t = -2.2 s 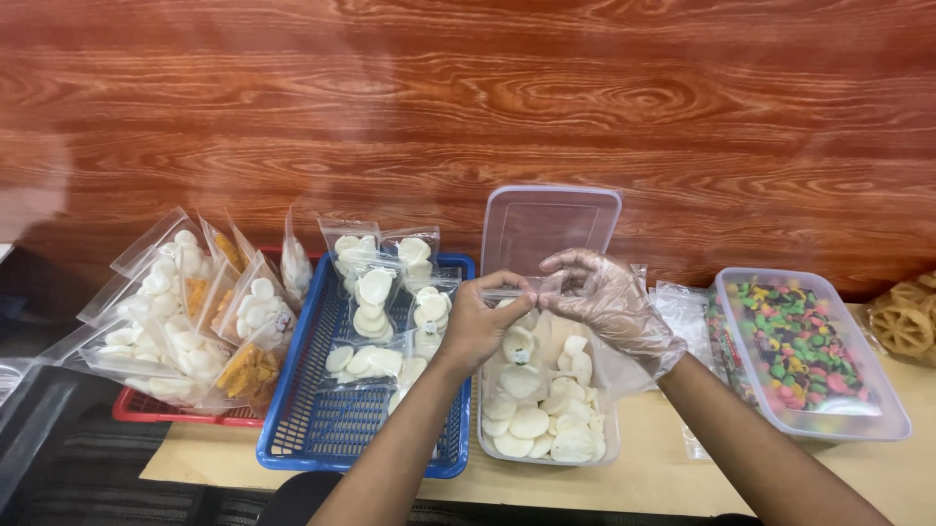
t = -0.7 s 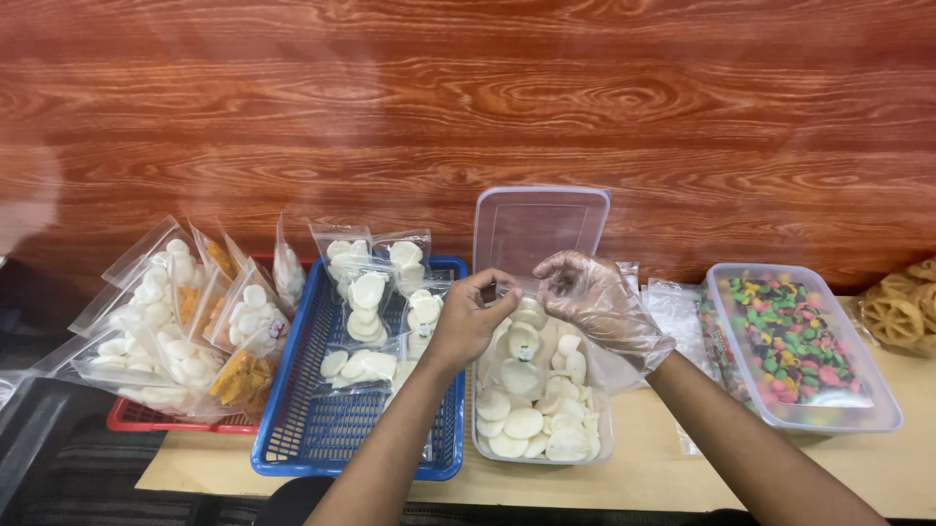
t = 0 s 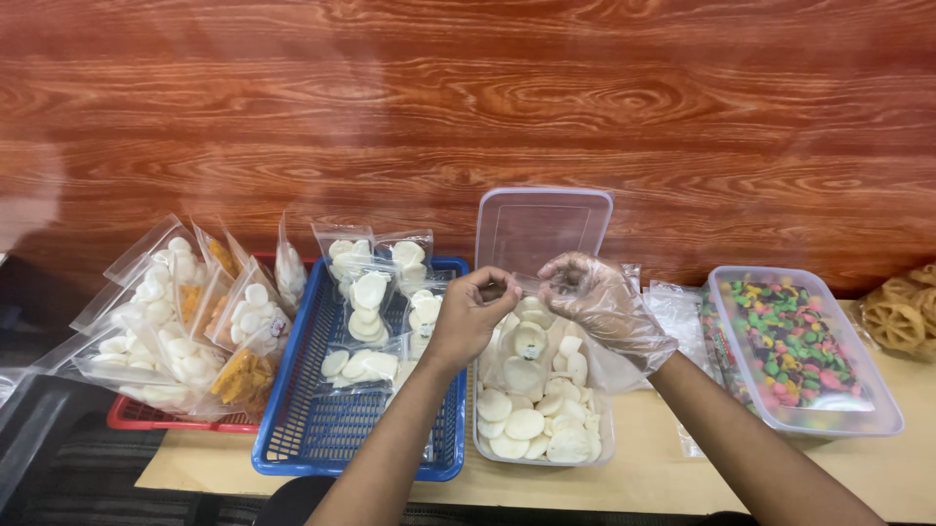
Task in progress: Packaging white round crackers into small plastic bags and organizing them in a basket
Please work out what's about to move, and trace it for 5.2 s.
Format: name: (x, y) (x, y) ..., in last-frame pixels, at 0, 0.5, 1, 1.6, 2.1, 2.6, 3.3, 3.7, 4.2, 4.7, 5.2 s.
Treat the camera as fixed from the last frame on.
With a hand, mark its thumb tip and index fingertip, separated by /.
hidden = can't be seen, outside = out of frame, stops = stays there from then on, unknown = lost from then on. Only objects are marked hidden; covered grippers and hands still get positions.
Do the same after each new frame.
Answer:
small zip bag of white crackers: (528, 338) (524, 330) (502, 322) (430, 309) (439, 292) (426, 303) (380, 297) (370, 299) (369, 301) (371, 298) (369, 312)
small zip bag of white crackers: (358, 365) (358, 365) (358, 365) (370, 369) (343, 367) (366, 314) (349, 346) (359, 366) hidden hidden hidden
small zip bag of white crackers: (402, 381) (402, 381) (402, 381) (402, 381) (402, 381) (402, 381) (402, 381) (402, 381) (392, 416) (409, 345) (421, 315)
small zip bag of white crackers: (424, 313) (424, 313) (424, 313) (424, 313) (424, 313) (424, 313) (424, 313) (424, 313) (424, 313) (438, 285) (447, 266)
left hand: (519, 291)/(517, 285) (513, 280)/(512, 275) (502, 269)/(501, 265) (394, 380)/(405, 327) (420, 377)/(408, 319) (374, 285)/(353, 274) (354, 277)/(328, 252) (390, 351)/(380, 355) (401, 356)/(374, 352) (391, 347)/(382, 348) (389, 374)/(374, 372)
right hand: (535, 292)/(538, 267) (554, 281)/(556, 262) (531, 283)/(535, 263) (460, 268)/(468, 254) (477, 253)/(485, 242) (462, 262)/(468, 254) (391, 313)/(390, 308) (396, 314)/(395, 307) (410, 462)/(385, 340) (433, 353)/(414, 304) (444, 332)/(423, 295)

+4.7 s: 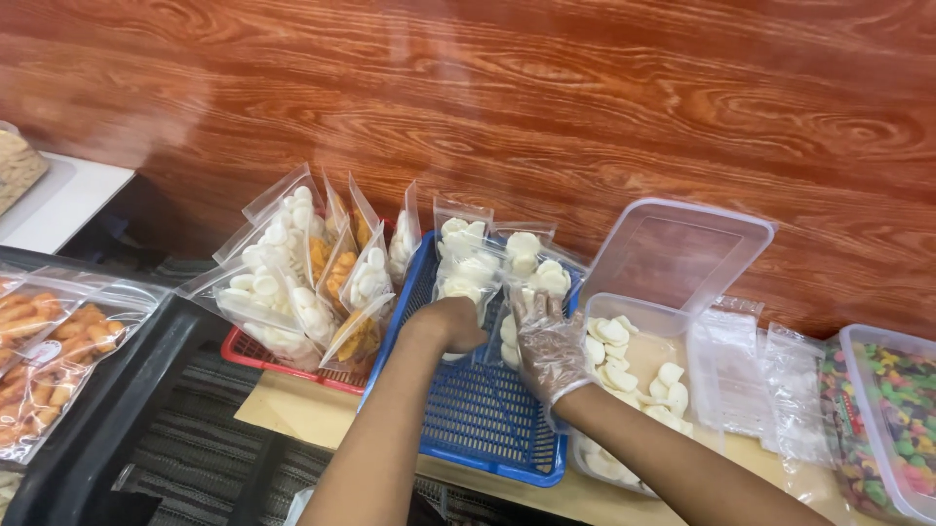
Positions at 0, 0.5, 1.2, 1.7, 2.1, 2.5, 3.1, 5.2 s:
small zip bag of white crackers: (468, 281) (466, 294) (485, 303) (499, 302) (498, 298) (496, 298) (500, 300) (331, 338)
small zip bag of white crackers: hidden hidden (451, 298) (458, 290) (457, 285) (456, 284) (277, 333) (277, 333)
small zip bag of white crackers: (513, 338) (522, 308) (523, 303) (539, 288) (538, 283) (539, 282) (542, 285) (366, 323)
small zip bag of white crackers: (548, 282) (552, 263) stops
left hand: (483, 333)/(468, 331) (479, 361)/(458, 354) (487, 363)/(464, 353) (489, 358)/(483, 352) (488, 350)/(473, 344) (490, 349)/(470, 338) (496, 377)/(488, 360) (640, 408)/(642, 406)
right hand: (526, 349)/(514, 295) (534, 328)/(518, 287) (531, 329)/(532, 292) (499, 333)/(488, 307) (491, 331)/(480, 298) (497, 337)/(484, 297) (508, 343)/(489, 297) (622, 338)/(612, 333)

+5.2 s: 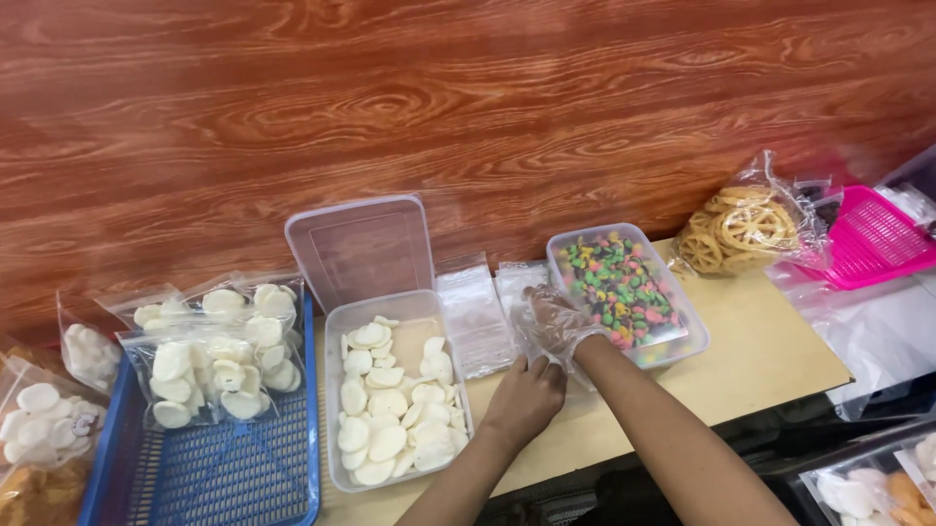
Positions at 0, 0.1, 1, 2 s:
left hand: (552, 391)/(554, 388) (553, 385)/(554, 384) (520, 336)/(528, 340) (554, 371)/(538, 299)
right hand: (543, 329)/(533, 326) (548, 337)/(542, 340) (559, 304)/(555, 288) (559, 302)/(551, 304)

